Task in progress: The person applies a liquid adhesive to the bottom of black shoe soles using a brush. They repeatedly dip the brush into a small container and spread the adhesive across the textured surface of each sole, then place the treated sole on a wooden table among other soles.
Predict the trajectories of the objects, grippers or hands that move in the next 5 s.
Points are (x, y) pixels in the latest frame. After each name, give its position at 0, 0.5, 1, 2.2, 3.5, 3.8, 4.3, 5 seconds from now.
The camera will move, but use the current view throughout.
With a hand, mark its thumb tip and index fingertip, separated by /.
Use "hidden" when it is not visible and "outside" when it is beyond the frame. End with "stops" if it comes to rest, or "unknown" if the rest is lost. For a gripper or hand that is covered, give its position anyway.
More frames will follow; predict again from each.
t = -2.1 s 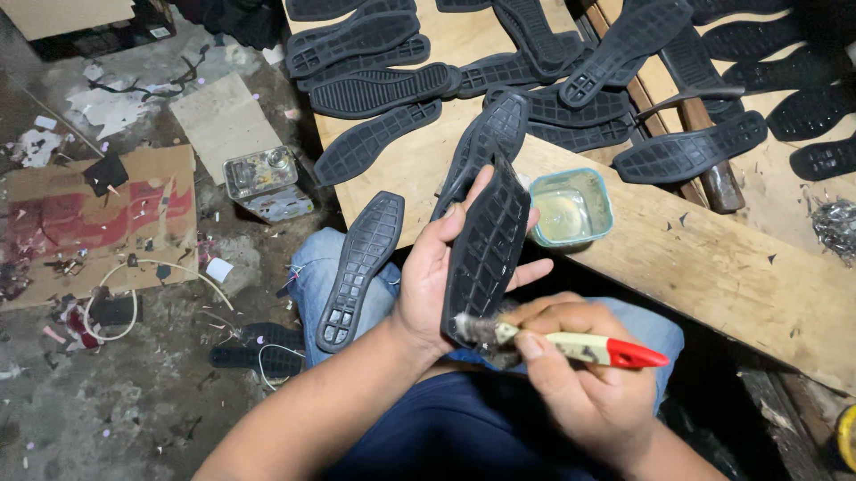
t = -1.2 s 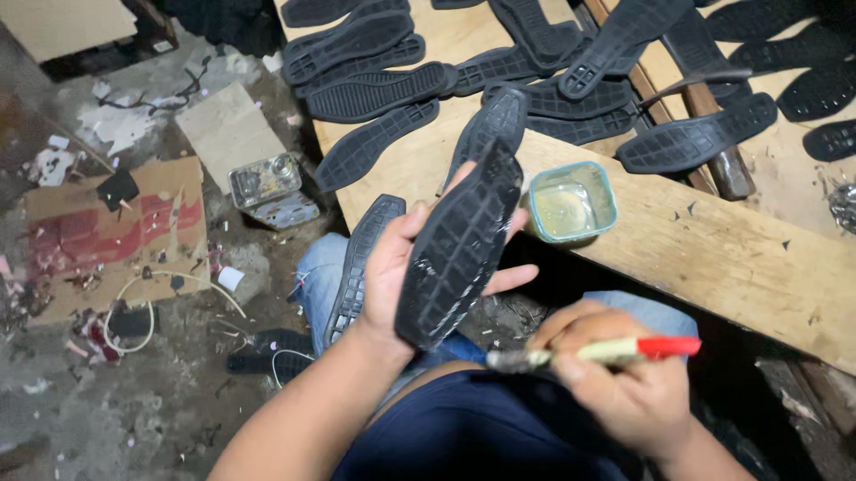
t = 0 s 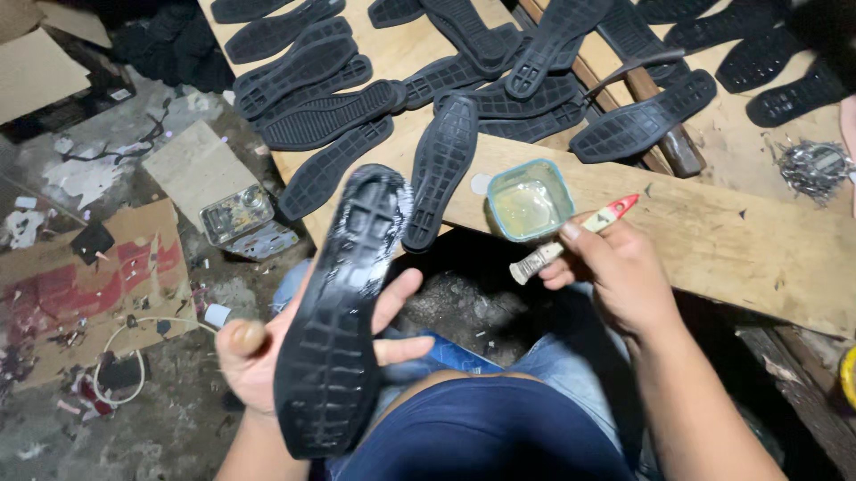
paintbrush with red-tipped cream handle: (575, 238) (505, 266) (482, 361) (501, 286) (525, 316) (527, 266) (484, 384) (476, 382)
black rubber shoe sole: (341, 307) (424, 267) (418, 259) (427, 302) (430, 305) (431, 307) (435, 262) (418, 224)
left hand: (244, 323)/(358, 229) (334, 235)/(400, 175) (335, 225)/(388, 173) (324, 241)/(452, 209) (338, 247)/(458, 215) (339, 248)/(454, 217) (346, 213)/(443, 177) (321, 187)/(421, 152)
right hand: (575, 218)/(559, 229) (476, 275)/(478, 254) (450, 366)/(453, 341) (483, 290)/(477, 268) (516, 327)/(513, 308) (504, 280)/(504, 259) (464, 384)/(455, 364) (468, 390)/(457, 377)

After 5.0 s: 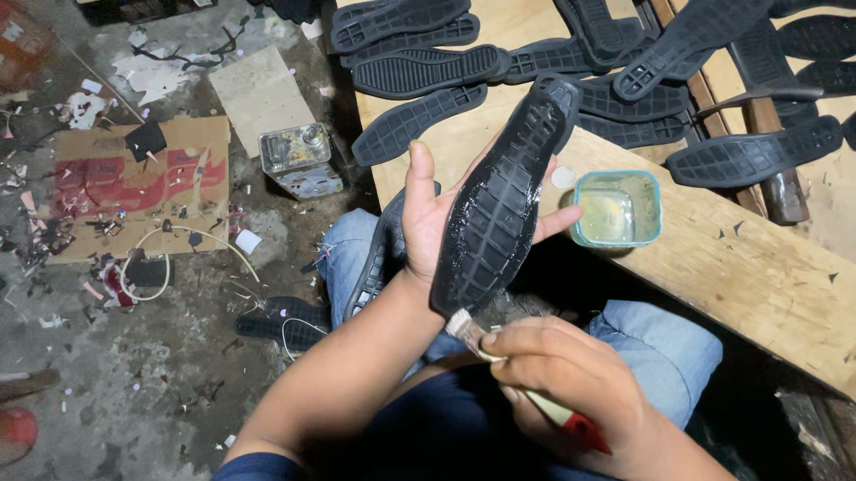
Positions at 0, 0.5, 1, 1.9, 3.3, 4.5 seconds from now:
paintbrush with red-tipped cream handle: (527, 382) (555, 397) (561, 329) (577, 310) (708, 260) (645, 279)
black rubber shoe sole: (498, 207) (486, 203) (505, 245) (458, 288) (428, 304) (440, 322)
left hand: (408, 144)/(525, 134) (399, 144)/(516, 116) (435, 187)/(538, 168) (410, 237)/(503, 225) (369, 255)/(476, 249) (383, 312)/(485, 273)
right hand: (514, 388)/(510, 373) (514, 394)/(524, 373) (532, 315)/(545, 301) (559, 297)/(571, 283) (675, 252)/(688, 236) (618, 294)/(651, 273)

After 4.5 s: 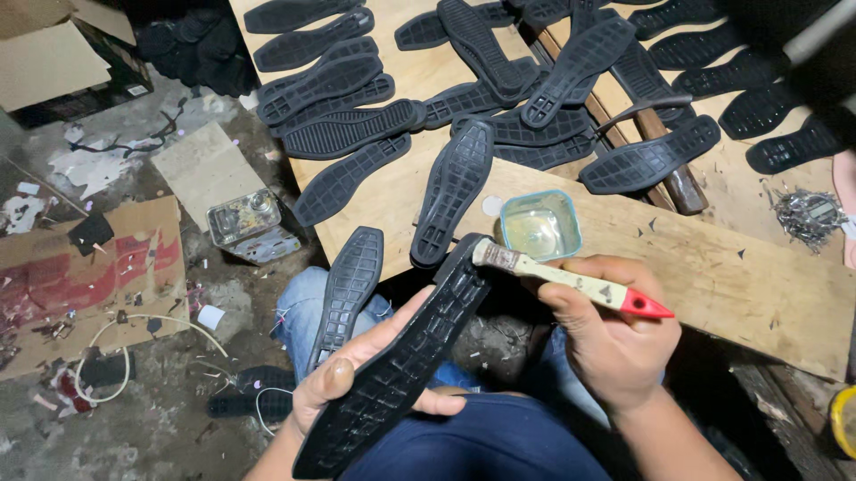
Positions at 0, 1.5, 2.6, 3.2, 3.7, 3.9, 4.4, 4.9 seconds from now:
paintbrush with red-tipped cream handle: (572, 281) (584, 293) (509, 357) (492, 368) (486, 427) (495, 387) (631, 254) (618, 250)
black rubber shoe sole: (396, 358) (394, 359) (406, 313) (411, 254) (417, 243) (433, 260) (369, 322) (425, 335)
left hand: (333, 359)/(435, 302) (347, 347)/(427, 296) (333, 262)/(432, 237) (331, 206)/(434, 190) (339, 199)/(433, 167) (359, 215)/(447, 189) (299, 281)/(380, 243) (325, 286)/(467, 277)
right hand: (552, 299)/(577, 275) (568, 295)/(573, 279) (496, 360)/(500, 336) (470, 397)/(471, 367) (462, 441)/(455, 404) (483, 391)/(484, 359) (628, 242)/(645, 234) (630, 246)/(636, 228)

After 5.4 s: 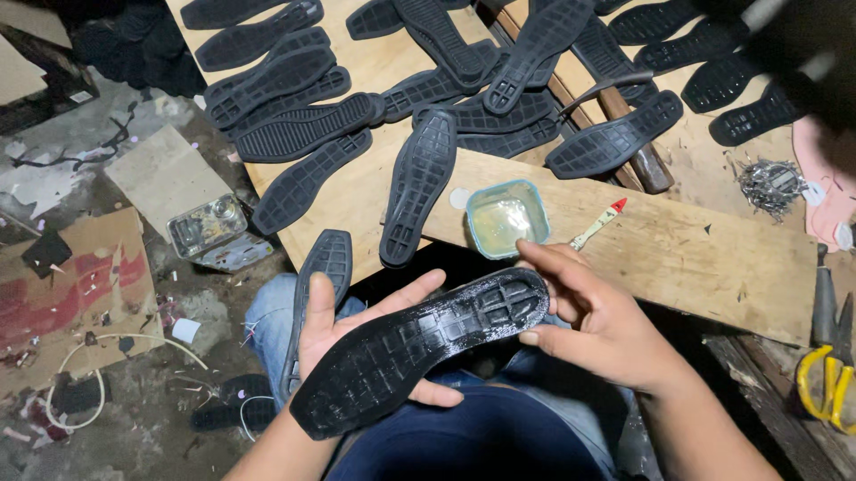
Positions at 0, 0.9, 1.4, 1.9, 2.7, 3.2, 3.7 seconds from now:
paintbrush with red-tipped cream handle: (591, 230) (591, 230) (591, 230) (591, 230) (591, 230) (605, 225) (574, 222)
black rubber shoe sole: (417, 347) outside outside outside hidden hidden hidden
black rubber shoe sole: (318, 287) hidden hidden hidden (325, 293) (324, 301) (304, 318)
left hand: (310, 266)/(449, 277) (374, 307)/(352, 248) (370, 306)/(363, 275) (369, 306)/(362, 282) (337, 278)/(326, 248) (342, 362)/(287, 334) (317, 377)/(265, 346)
right hand: (535, 340)/(519, 248) outside outside outside (621, 175)/(643, 179) (615, 201)/(629, 200) (588, 216)/(584, 201)

